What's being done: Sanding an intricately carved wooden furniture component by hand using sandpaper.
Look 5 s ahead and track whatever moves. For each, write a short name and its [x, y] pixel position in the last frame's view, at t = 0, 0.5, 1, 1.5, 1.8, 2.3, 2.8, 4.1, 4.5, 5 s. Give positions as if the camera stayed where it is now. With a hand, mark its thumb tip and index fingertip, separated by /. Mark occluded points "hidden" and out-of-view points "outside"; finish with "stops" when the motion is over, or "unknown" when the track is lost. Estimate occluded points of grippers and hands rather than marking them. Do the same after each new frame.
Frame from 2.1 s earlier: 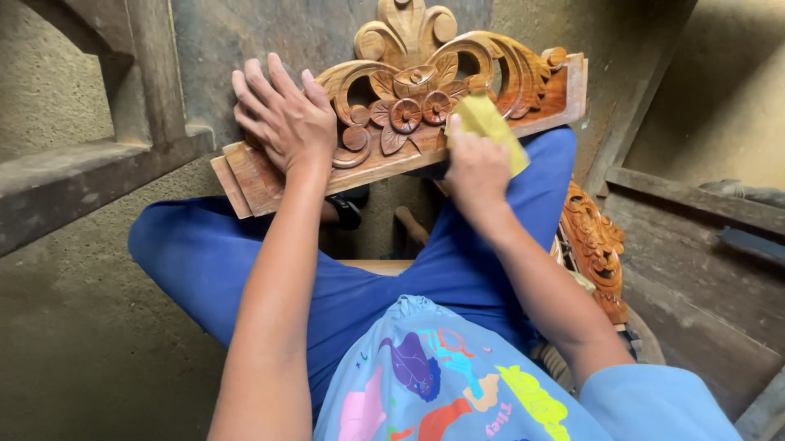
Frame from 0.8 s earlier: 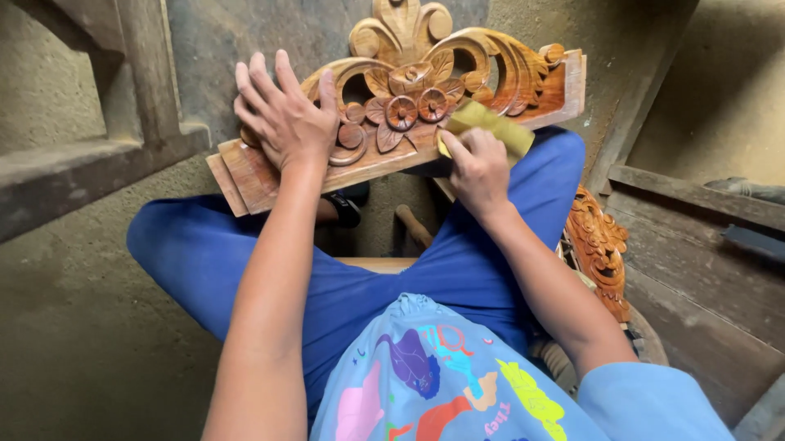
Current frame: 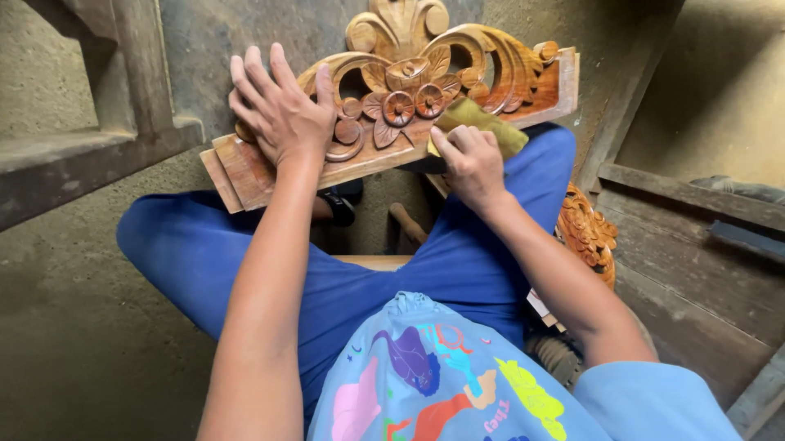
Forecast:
yellow sandpaper sheet: [478, 127] [479, 125] [437, 145] [438, 140] [445, 143] [417, 171] [399, 124] [567, 135] [549, 107] [564, 81]
carved wooden crest panel with flowers: [402, 105] [403, 108] [402, 106] [401, 104] [402, 106] [405, 109] [406, 99] [395, 106] [392, 91] [394, 89]
left hand: [321, 69]/[272, 48] [322, 67]/[273, 49] [324, 67]/[274, 48] [324, 66]/[273, 46] [325, 70]/[275, 51] [326, 67]/[274, 47] [326, 60]/[275, 41] [350, 86]/[314, 52] [334, 30]/[292, 13] [340, 30]/[298, 6]
right hand: [445, 146]/[433, 130] [448, 149]/[434, 133] [414, 162]/[404, 137] [414, 153]/[402, 133] [424, 158]/[418, 133] [388, 167]/[387, 157] [385, 141]/[380, 113] [540, 117]/[538, 91] [528, 116]/[525, 87] [535, 97]/[532, 71]

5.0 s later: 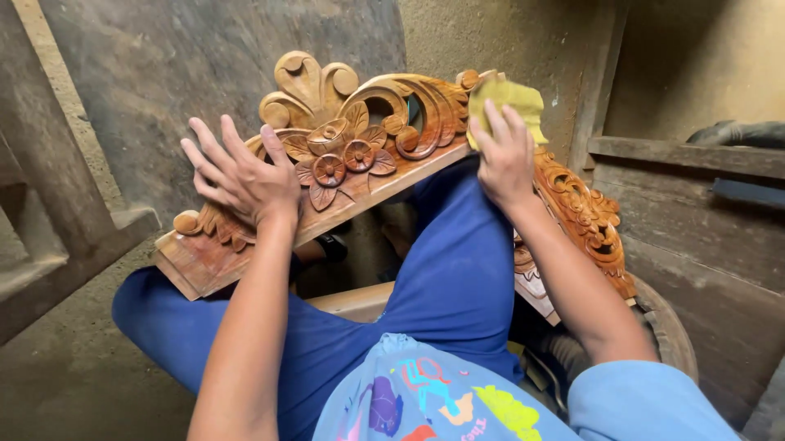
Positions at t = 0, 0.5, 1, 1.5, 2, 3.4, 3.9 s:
yellow sandpaper sheet: [507, 113] [512, 110] [508, 102] [514, 118] [520, 117] [489, 101] [447, 85]
left hand: [269, 125]/[224, 113] [275, 129]/[240, 120] [271, 128]/[236, 120] [268, 128]/[231, 115] [267, 129]/[232, 121] [263, 133]/[223, 123] [260, 135]/[218, 123]
right hand: [482, 132]/[473, 109] [483, 130]/[477, 105] [468, 129]/[472, 102] [519, 136]/[514, 134] [494, 143]/[478, 132] [472, 111]/[455, 113] [412, 101]/[402, 77]

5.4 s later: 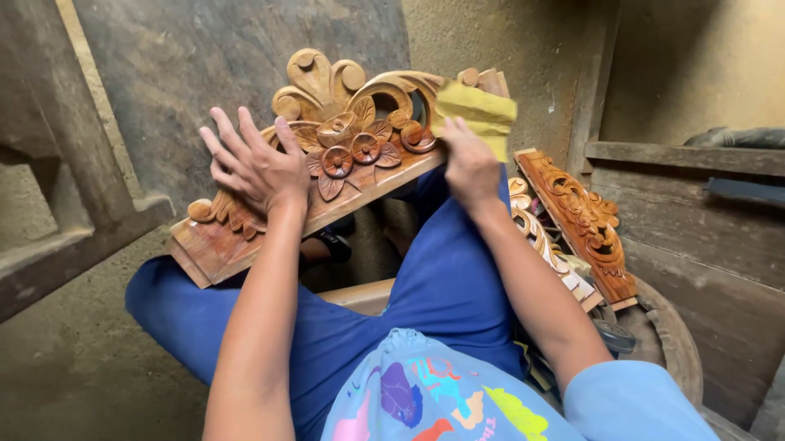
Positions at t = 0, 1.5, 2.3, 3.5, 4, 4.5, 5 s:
yellow sandpaper sheet: [475, 118] [361, 83] [319, 60] [340, 72] [329, 67] [332, 63] [338, 69]
carved wooden crest panel with flowers: [345, 154] [336, 144] stops
left hand: [281, 120]/[242, 113] [244, 108]/[215, 99] [255, 110]/[217, 94] stops
right hand: [457, 140]/[445, 127] [337, 107]/[338, 102] [305, 85]/[322, 84] [318, 106]/[312, 98] [315, 107]/[301, 102] [320, 105]/[302, 100] [333, 107]/[333, 58]

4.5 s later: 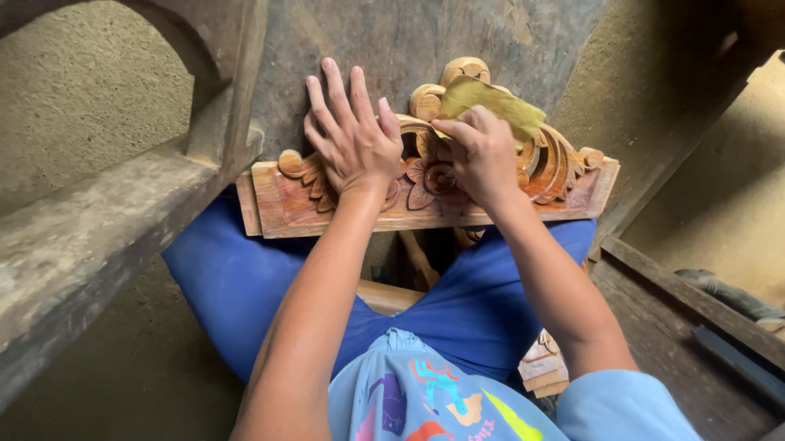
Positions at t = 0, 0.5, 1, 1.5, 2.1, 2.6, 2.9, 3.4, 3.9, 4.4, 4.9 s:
yellow sandpaper sheet: [491, 107] [492, 114] [490, 134] [470, 125] [464, 36] [497, 109] [500, 105] [481, 75] [498, 134] [449, 224] [410, 98]
carved wooden crest panel with flowers: [448, 176] [447, 177] [446, 181] [445, 178] [444, 172] [444, 172] [445, 173] [445, 177] [441, 177] [446, 197] [424, 177]
left hand: [383, 99]/[352, 64] [382, 103]/[353, 68] [380, 103]/[351, 69] [378, 101]/[349, 67] [379, 98]/[349, 62] [377, 97]/[347, 62] [378, 97]/[348, 60] [380, 99]/[350, 63] [376, 103]/[348, 71] [419, 168]/[414, 124] [413, 162]/[435, 144]
right hand: [451, 136]/[438, 122] [461, 142]/[497, 103] [464, 134]/[456, 110] [448, 141]/[429, 112] [433, 99]/[417, 84] [477, 123]/[480, 112] [462, 116]/[470, 112] [448, 92]/[459, 83] [471, 146]/[466, 135] [455, 228]/[444, 225] [511, 145]/[544, 133]

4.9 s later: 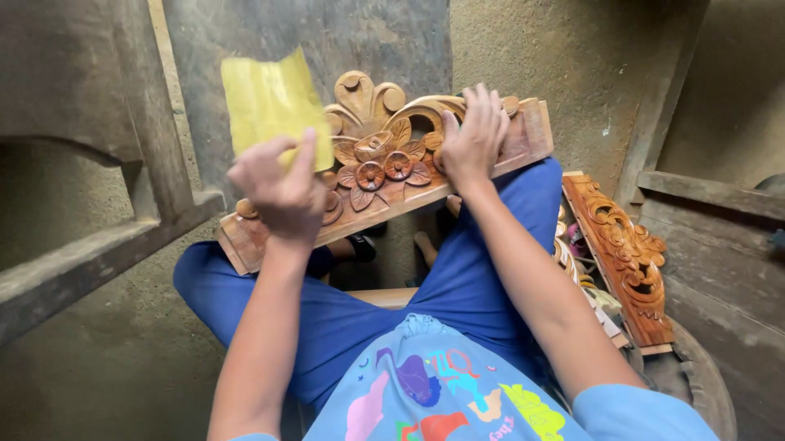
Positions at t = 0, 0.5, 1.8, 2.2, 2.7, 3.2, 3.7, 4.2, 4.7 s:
yellow sandpaper sheet: [276, 110] [344, 116] [340, 89] [340, 91] [327, 98] [330, 86] [334, 88] [341, 98] [283, 99]
carved wooden crest panel with flowers: [378, 169] [390, 157] [389, 150] [391, 143] [389, 149] [389, 152] [390, 151] [387, 158] [387, 163]
left hand: [307, 156]/[318, 136] [381, 140]/[386, 123] [375, 114]/[368, 108] [386, 106]/[378, 109] [373, 110]/[367, 115] [379, 82]/[377, 83] [378, 92]/[379, 89] [376, 115]/[386, 101] [330, 137]/[331, 123]
right hand: [441, 112]/[468, 88] [448, 101]/[458, 83] [449, 99]/[459, 78] [449, 100]/[460, 77] [450, 101]/[460, 79] [451, 98]/[460, 78] [450, 101]/[460, 78] stops

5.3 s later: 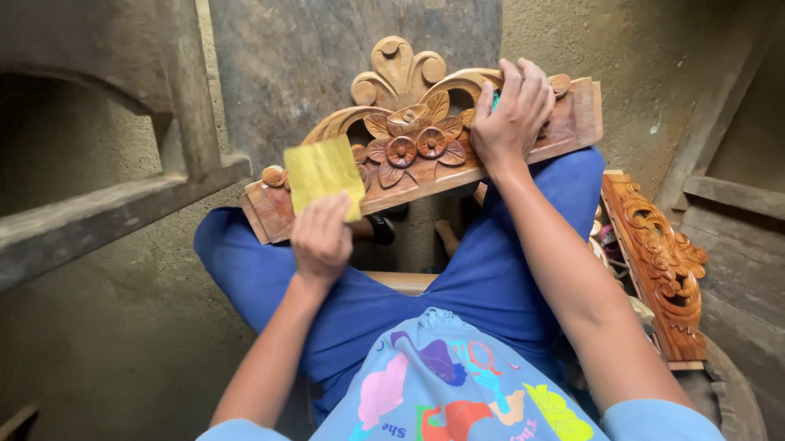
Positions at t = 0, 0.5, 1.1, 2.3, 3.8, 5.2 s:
yellow sandpaper sheet: [324, 178] [452, 217] [513, 224] [398, 102] [422, 78] [437, 99]
carved wooden crest panel with flowers: [410, 146] [410, 155] [415, 148] [376, 97] stops
left hand: [340, 216]/[347, 194] [406, 238]/[399, 194] [380, 209]/[356, 155] [312, 49]/[280, 42] [315, 55]/[285, 47] [313, 57]/[283, 46]
right hand: [485, 85]/[502, 64] [451, 215]/[458, 198] [501, 215]/[520, 200] [392, 109]/[403, 103] [422, 87]/[428, 84] [428, 96]/[438, 98]

